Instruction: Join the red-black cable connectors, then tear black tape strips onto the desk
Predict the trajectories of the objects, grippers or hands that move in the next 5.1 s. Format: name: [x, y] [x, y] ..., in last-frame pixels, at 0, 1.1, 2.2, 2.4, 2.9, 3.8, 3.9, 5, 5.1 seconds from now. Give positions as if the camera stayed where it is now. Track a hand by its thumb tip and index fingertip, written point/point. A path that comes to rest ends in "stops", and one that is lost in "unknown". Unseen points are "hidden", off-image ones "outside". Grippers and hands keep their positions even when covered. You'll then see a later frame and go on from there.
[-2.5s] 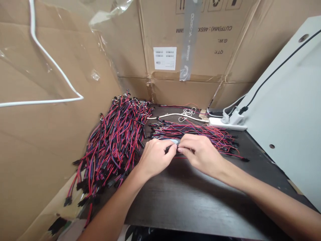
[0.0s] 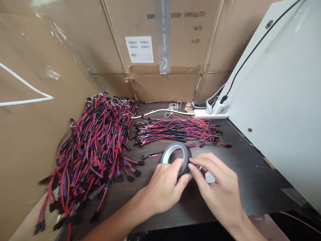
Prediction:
black tape roll: [176, 159] [176, 160] [171, 155] [172, 158] [172, 161] [174, 160] [173, 160] [170, 156] [170, 155]
left hand: [188, 174]/[187, 173] [183, 172]/[180, 177] [182, 169]/[178, 171] [180, 166]/[176, 175] [180, 166]/[172, 180] [183, 169]/[176, 177] [182, 169]/[176, 178] [178, 162]/[169, 172] [177, 160]/[168, 171]
right hand: [194, 164]/[189, 165] [193, 179]/[191, 184] [188, 168]/[189, 174] [190, 170]/[188, 177] [189, 172]/[186, 181] [191, 172]/[190, 180] [191, 171]/[190, 179] [215, 168]/[207, 160] [216, 169]/[208, 159]

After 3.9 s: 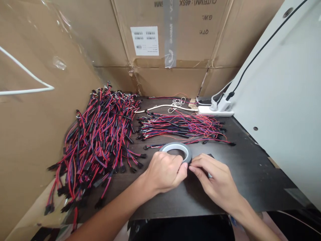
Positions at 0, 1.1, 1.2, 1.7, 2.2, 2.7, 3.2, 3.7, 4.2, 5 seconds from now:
black tape roll: [176, 153] [173, 149] [172, 149] [178, 149] [179, 150] [180, 150] [171, 143] [173, 147] [173, 150] [169, 147]
left hand: [184, 162]/[177, 171] [180, 156]/[170, 165] [180, 154]/[170, 164] [184, 161]/[181, 165] [186, 164]/[180, 167] [188, 163]/[182, 163] [176, 153]/[175, 159] [180, 155]/[175, 160] [179, 155]/[172, 163] [176, 154]/[170, 162]
right hand: [193, 165]/[192, 173] [217, 164]/[209, 156] [218, 165]/[210, 156] [194, 156]/[192, 154] [194, 157]/[195, 165] [195, 169]/[196, 178] [196, 161]/[197, 151] [191, 163]/[185, 167] [184, 187]/[175, 193] [225, 172]/[214, 160]

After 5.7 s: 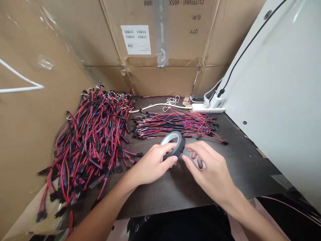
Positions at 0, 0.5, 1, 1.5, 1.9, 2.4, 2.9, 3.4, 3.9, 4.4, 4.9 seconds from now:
black tape roll: [173, 146] [173, 145] [172, 144] [169, 141] [168, 142] [168, 143] [169, 148] [169, 147] [163, 145] [164, 145] [171, 145]
left hand: [176, 158]/[183, 152] [179, 159]/[187, 151] [176, 153]/[180, 151] [174, 151]/[177, 148] [175, 150]/[179, 150] [172, 149]/[176, 154] [175, 156]/[176, 161] [175, 154]/[176, 158] [169, 150]/[170, 156] [169, 151]/[170, 156] [172, 159]/[184, 145]
right hand: [189, 155]/[186, 150] [185, 150]/[186, 156] [183, 159]/[185, 168] [200, 149]/[200, 143] [181, 151]/[178, 153] [178, 153]/[177, 157] [180, 164]/[177, 168] [181, 163]/[178, 171] [216, 149]/[209, 149] [212, 147]/[206, 141] [193, 150]/[190, 143]

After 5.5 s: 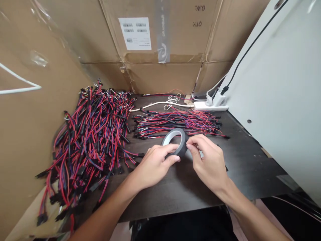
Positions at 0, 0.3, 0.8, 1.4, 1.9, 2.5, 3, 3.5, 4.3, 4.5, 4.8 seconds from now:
black tape roll: [175, 143] [175, 143] [170, 143] [169, 146] [171, 150] [167, 145] [168, 145] [167, 146] [174, 143] [176, 144] [170, 143]
left hand: [179, 157]/[186, 152] [177, 155]/[182, 152] [176, 154]/[179, 150] [177, 151]/[177, 159] [176, 155]/[175, 161] [175, 154]/[173, 159] [176, 155]/[174, 159] [176, 154]/[175, 159] [177, 156]/[180, 154] [177, 155]/[179, 155] [174, 151]/[174, 153]
right hand: [191, 144]/[188, 149] [190, 152]/[189, 159] [199, 167]/[208, 145] [185, 154]/[183, 159] [181, 180]/[173, 184] [222, 152]/[215, 144] [220, 155]/[215, 146] [218, 152]/[218, 141] [191, 146]/[189, 150] [191, 155]/[188, 162] [203, 164]/[198, 161]

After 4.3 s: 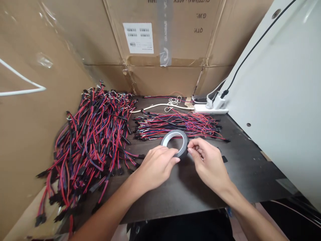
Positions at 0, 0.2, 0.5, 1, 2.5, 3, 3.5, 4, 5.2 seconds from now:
black tape roll: [175, 145] [177, 146] [171, 144] [169, 145] [165, 145] [170, 146] [173, 146] [176, 148] [174, 149]
left hand: [177, 158]/[180, 156] [178, 156]/[180, 157] [174, 152]/[175, 155] [177, 154]/[174, 159] [173, 153]/[169, 161] [177, 155]/[178, 161] [180, 161]/[187, 156] [180, 159]/[182, 160] [182, 161]/[182, 161]
right hand: [191, 148]/[189, 152] [191, 156]/[189, 163] [204, 166]/[198, 163] [184, 153]/[182, 152] [230, 164]/[224, 157] [223, 160]/[224, 158] [185, 151]/[188, 154] [189, 169]/[191, 178] [189, 160]/[187, 163]

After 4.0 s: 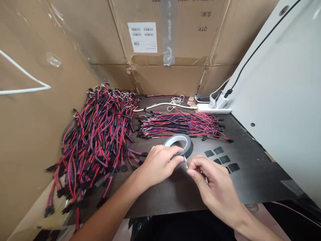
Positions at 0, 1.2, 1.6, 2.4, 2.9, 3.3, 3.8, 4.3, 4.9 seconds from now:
black tape roll: [178, 147] [176, 148] [174, 148] [171, 148] [172, 147] [171, 148] [176, 143] [180, 144] [175, 143]
left hand: [182, 157]/[184, 159] [184, 159]/[184, 160] [183, 156]/[178, 165] [178, 154]/[175, 161] [178, 155]/[176, 160] [180, 156]/[177, 161] [181, 159]/[193, 145] [180, 155]/[182, 156] [180, 152]/[180, 154]
right hand: [191, 167]/[193, 176] [191, 158]/[189, 161] [189, 158]/[188, 165] [228, 145]/[227, 140] [228, 146]/[231, 145] [227, 145]/[235, 143] [191, 152]/[187, 145] [193, 149]/[192, 155] [202, 152]/[202, 139]

